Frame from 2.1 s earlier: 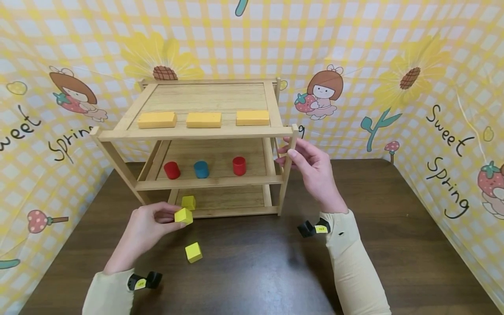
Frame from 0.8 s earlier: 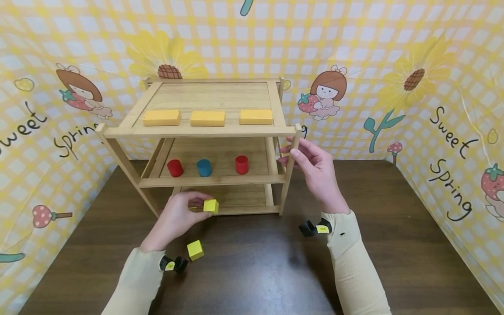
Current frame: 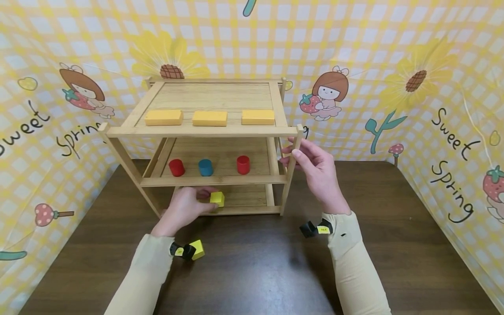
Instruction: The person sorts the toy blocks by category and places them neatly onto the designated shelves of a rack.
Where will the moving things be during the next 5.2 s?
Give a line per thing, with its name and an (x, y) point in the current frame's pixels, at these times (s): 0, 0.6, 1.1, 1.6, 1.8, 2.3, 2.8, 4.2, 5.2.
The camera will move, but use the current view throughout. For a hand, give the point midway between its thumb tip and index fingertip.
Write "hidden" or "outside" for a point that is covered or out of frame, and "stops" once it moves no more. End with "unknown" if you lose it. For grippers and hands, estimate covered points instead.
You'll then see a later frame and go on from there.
left hand: (209, 198) (213, 199) (214, 199) (212, 196) (210, 195) (206, 203) (201, 214) (196, 247) (195, 246)

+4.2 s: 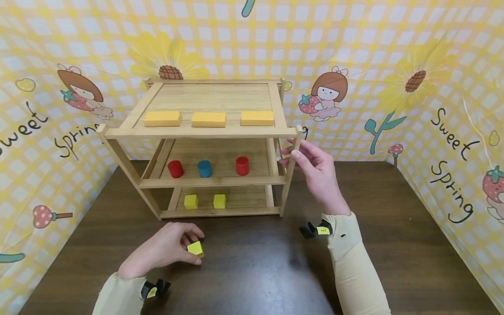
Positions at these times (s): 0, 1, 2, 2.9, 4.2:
yellow cube: (195, 250) (197, 246) (208, 238) (217, 231) (231, 224)
left hand: (195, 249) (194, 247) (203, 237) (213, 229) (226, 223)

